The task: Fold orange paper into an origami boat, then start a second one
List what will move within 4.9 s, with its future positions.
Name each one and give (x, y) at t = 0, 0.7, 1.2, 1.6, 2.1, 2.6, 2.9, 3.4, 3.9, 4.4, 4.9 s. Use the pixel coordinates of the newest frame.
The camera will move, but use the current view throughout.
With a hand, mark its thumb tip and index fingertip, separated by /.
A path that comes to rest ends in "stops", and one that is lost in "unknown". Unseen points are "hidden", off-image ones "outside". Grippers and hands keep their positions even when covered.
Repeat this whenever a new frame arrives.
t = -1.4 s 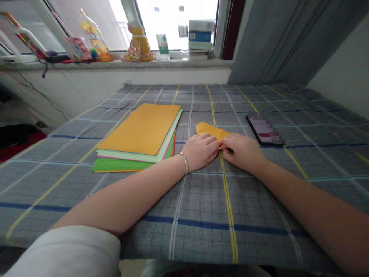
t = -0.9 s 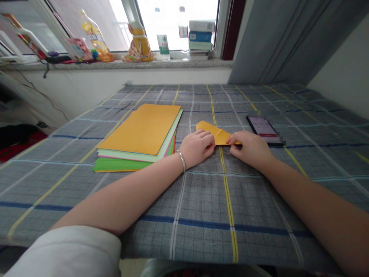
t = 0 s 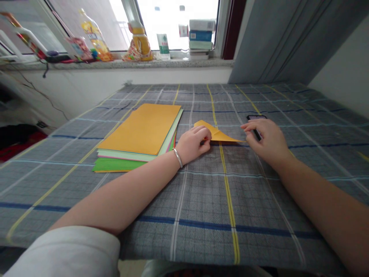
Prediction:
folded orange paper: (216, 134) (218, 134) (218, 135) (218, 134) (218, 134) (218, 134) (219, 134) (217, 135) (225, 142) (222, 142) (222, 142)
left hand: (206, 142)/(208, 143) (218, 145)/(215, 147) (209, 145)/(207, 145) (204, 145)/(202, 145) (202, 145)/(203, 145) (205, 144)/(204, 143) (203, 140)/(201, 142) (195, 142)/(194, 144) (200, 141)/(198, 142) (197, 137)/(200, 135) (220, 156)/(220, 144)
right hand: (246, 135)/(243, 134) (224, 147)/(224, 150) (233, 143)/(230, 146) (235, 143)/(231, 145) (235, 144)/(230, 144) (236, 145)/(232, 145) (238, 144)/(237, 147) (247, 143)/(240, 141) (241, 140)/(232, 136) (238, 141)/(228, 136) (232, 145)/(233, 147)

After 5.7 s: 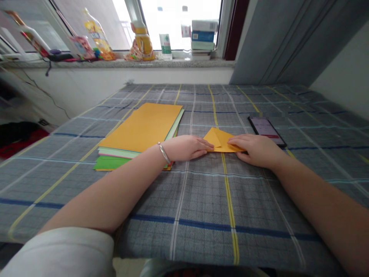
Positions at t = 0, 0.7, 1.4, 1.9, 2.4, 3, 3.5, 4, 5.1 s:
folded orange paper: (220, 142) (218, 145) (218, 148) (218, 147) (220, 147) (218, 150) (218, 150) (219, 150) (223, 150)
left hand: (207, 153)/(217, 153) (206, 160)/(210, 148) (205, 162)/(210, 151) (207, 154)/(210, 155) (217, 162)/(220, 152) (205, 147)/(198, 149) (204, 144)/(197, 145) (203, 144)/(199, 145) (218, 165)/(225, 148)
right hand: (237, 150)/(228, 144) (234, 158)/(230, 149) (235, 160)/(232, 154) (235, 158)/(232, 157) (233, 154)/(227, 155) (234, 148)/(235, 151) (233, 144)/(236, 147) (231, 144)/(234, 147) (239, 146)/(236, 143)

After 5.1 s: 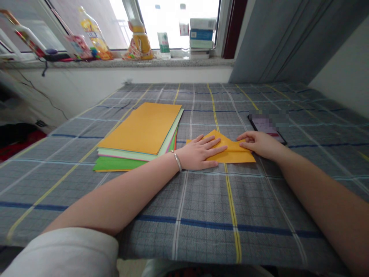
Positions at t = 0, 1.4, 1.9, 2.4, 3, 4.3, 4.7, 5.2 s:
left hand: (219, 164)/(226, 147) (214, 147)/(214, 140) (221, 148)/(214, 138) (220, 149)/(216, 134) (219, 150)/(216, 134) (216, 151)/(215, 135) (212, 151)/(215, 137) (212, 151)/(220, 148)
right hand: (239, 145)/(236, 142) (232, 144)/(233, 144) (232, 144)/(235, 145) (228, 150)/(222, 154) (228, 153)/(221, 156) (254, 147)/(249, 157) (257, 149)/(254, 158) (227, 152)/(222, 151)

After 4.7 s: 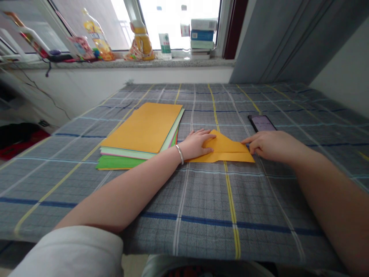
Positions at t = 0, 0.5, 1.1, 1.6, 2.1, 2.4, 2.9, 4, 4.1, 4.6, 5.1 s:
left hand: (212, 150)/(215, 136) (213, 150)/(220, 148) (212, 153)/(213, 154) (206, 154)/(207, 154) (197, 152)/(195, 157) (190, 151)/(187, 155) (193, 150)/(196, 151) (193, 147)/(185, 152) (196, 146)/(191, 147) (214, 162)/(220, 149) (209, 149)/(219, 141)
right hand: (256, 148)/(253, 157) (227, 151)/(222, 150) (228, 151)/(224, 152) (229, 151)/(225, 153) (230, 151)/(228, 154) (232, 152)/(229, 154) (233, 151)/(226, 154) (253, 147)/(253, 151) (252, 141)/(251, 144) (235, 142)/(237, 132) (230, 141)/(227, 134)

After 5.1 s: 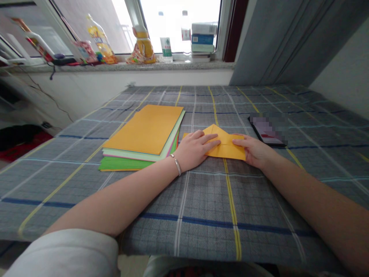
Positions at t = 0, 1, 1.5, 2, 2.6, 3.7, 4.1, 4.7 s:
folded orange paper: (222, 144) (219, 137) (223, 135) (221, 134) (223, 136) (221, 149) (215, 149) (218, 148)
left hand: (209, 150)/(219, 142) (219, 160)/(223, 148) (213, 154)/(223, 152) (205, 143)/(209, 141) (204, 137)/(208, 135) (197, 144)/(204, 137) (202, 146)/(208, 144) (216, 165)/(216, 153)
right hand: (230, 143)/(228, 136) (222, 150)/(222, 150) (235, 139)/(233, 137) (229, 144)/(225, 141) (241, 135)/(239, 134) (237, 144)/(234, 142) (225, 157)/(216, 148) (229, 163)/(220, 156)

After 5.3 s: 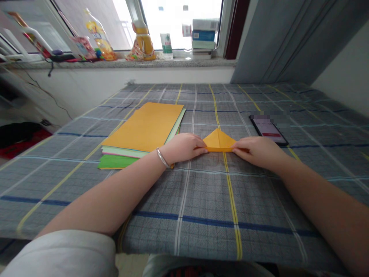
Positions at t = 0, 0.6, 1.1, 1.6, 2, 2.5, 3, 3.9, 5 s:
left hand: (207, 150)/(206, 153) (204, 142)/(198, 145) (202, 141)/(197, 143) (201, 143)/(196, 143) (196, 143)/(193, 144) (212, 148)/(220, 142) (220, 164)/(227, 146) (221, 165)/(227, 146) (218, 165)/(223, 154)
right hand: (234, 151)/(232, 153) (232, 141)/(232, 143) (231, 142)/(232, 143) (230, 142)/(235, 144) (231, 142)/(237, 144) (234, 142)/(237, 144) (239, 142)/(239, 142) (229, 151)/(222, 152) (237, 152)/(236, 156)

